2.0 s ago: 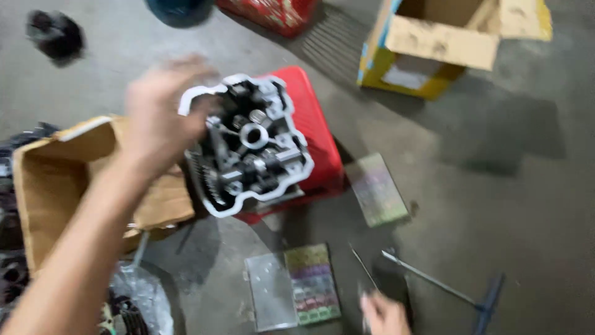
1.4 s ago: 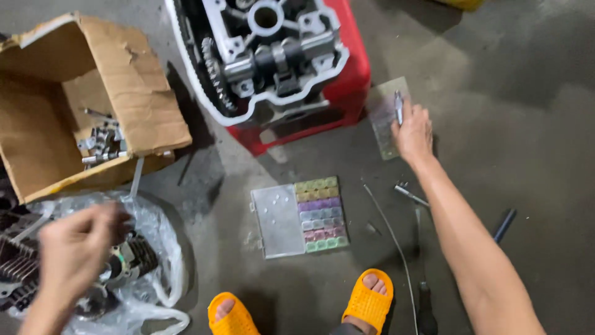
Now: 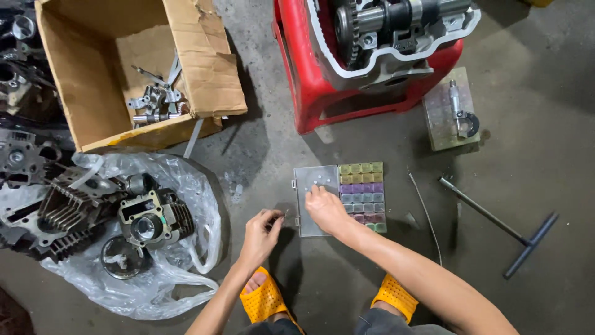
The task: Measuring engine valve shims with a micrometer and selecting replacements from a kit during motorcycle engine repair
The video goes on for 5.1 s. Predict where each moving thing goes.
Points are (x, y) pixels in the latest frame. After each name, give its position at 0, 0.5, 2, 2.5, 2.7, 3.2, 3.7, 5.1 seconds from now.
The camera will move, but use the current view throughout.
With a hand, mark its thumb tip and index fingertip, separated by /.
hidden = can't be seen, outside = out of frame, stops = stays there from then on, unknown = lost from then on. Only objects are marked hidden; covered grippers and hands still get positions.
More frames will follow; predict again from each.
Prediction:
open plastic shim case with coloured compartments: (340, 199) (340, 199) (340, 199) (340, 199) (335, 204) (322, 189) stops
left hand: (280, 220)/(283, 217) (306, 212)/(310, 193) (309, 216)/(315, 220) (293, 216)/(282, 210) (296, 217)/(287, 211) (298, 212)/(295, 198) (324, 220)/(332, 212) (324, 220)/(332, 214)
right hand: (311, 201)/(314, 202) (321, 194)/(316, 196) (323, 232)/(317, 214) (391, 208)/(389, 206) (382, 208)/(380, 205) (362, 209)/(361, 208) (360, 234)/(360, 233) (362, 233)/(361, 232)

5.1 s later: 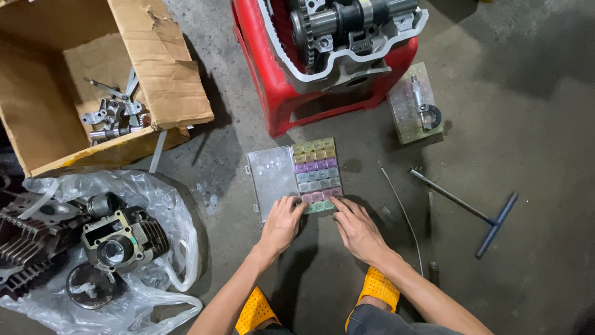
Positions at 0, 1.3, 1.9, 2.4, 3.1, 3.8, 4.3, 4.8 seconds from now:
open plastic shim case with coloured compartments: (295, 180) (284, 186) (284, 186) (284, 186) (291, 179) (289, 177) stops
small round metal valve shim: hidden (338, 225) (338, 230) (340, 203) hidden hidden hidden hidden
left hand: (300, 212)/(307, 206) (330, 233)/(336, 222) (331, 234)/(337, 226) (306, 200)/(308, 195) (318, 199)/(316, 195) (312, 190)/(305, 190) stops
right hand: (337, 221)/(336, 220) (350, 226)/(338, 226) (347, 237)/(339, 231) (342, 207)/(342, 202) (344, 222)/(328, 199) (344, 218)/(325, 194) (325, 201)/(319, 196) (319, 191)/(317, 182)

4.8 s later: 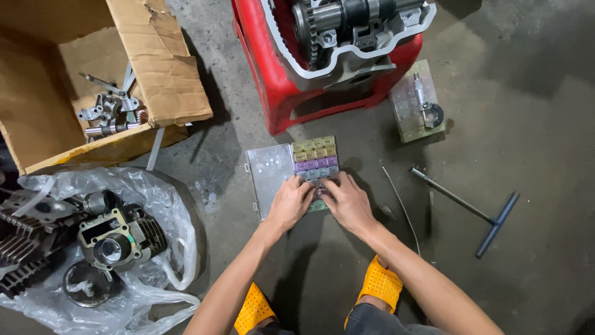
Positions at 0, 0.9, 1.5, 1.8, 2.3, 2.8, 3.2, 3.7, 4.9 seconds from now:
flexible magnetic pickup tool with black handle: (413, 232) (413, 232) (413, 232) (413, 232) (423, 238) (398, 260) (408, 248) (395, 246) (434, 243)
left hand: (313, 192)/(312, 191) (306, 197)/(298, 204) (304, 201)/(302, 196) (300, 206)/(302, 197) (305, 205)/(305, 199) (302, 203)/(304, 190) (302, 205)/(306, 193) (302, 204)/(305, 192) (299, 213)/(304, 211)
right hand: (323, 194)/(322, 184) (322, 191)/(324, 191) (320, 191)/(325, 191) (324, 191)/(329, 191) (398, 201)/(405, 193) (360, 232)/(351, 215) (335, 213)/(324, 207) (342, 215)/(328, 207) (408, 213)/(406, 206)

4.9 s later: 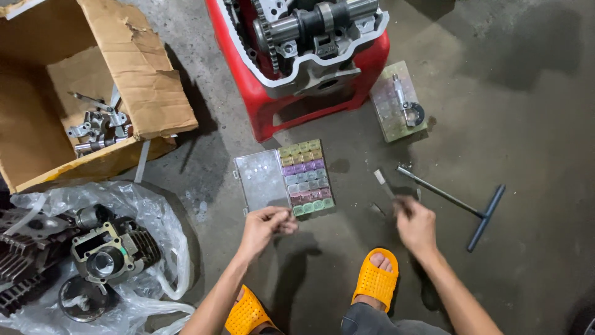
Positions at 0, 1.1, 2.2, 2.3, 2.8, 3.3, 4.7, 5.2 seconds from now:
flexible magnetic pickup tool with black handle: (418, 237) (353, 211) stops
small round metal valve shim: (289, 213) (279, 207) (322, 258) (321, 256) (323, 254) (320, 242) hidden (337, 206)
left hand: (285, 214)/(291, 211) (282, 214)/(294, 204) (315, 265)/(316, 257) (315, 266)/(316, 256) (315, 262)/(315, 253) (314, 250)/(315, 242) unknown
right hand: (394, 209)/(393, 203) (287, 218)/(277, 206) (331, 264)/(326, 253) (332, 263)/(325, 253) (335, 251)/(322, 247) (328, 246)/(315, 238) (307, 240)/(303, 238) (350, 223)/(341, 215)

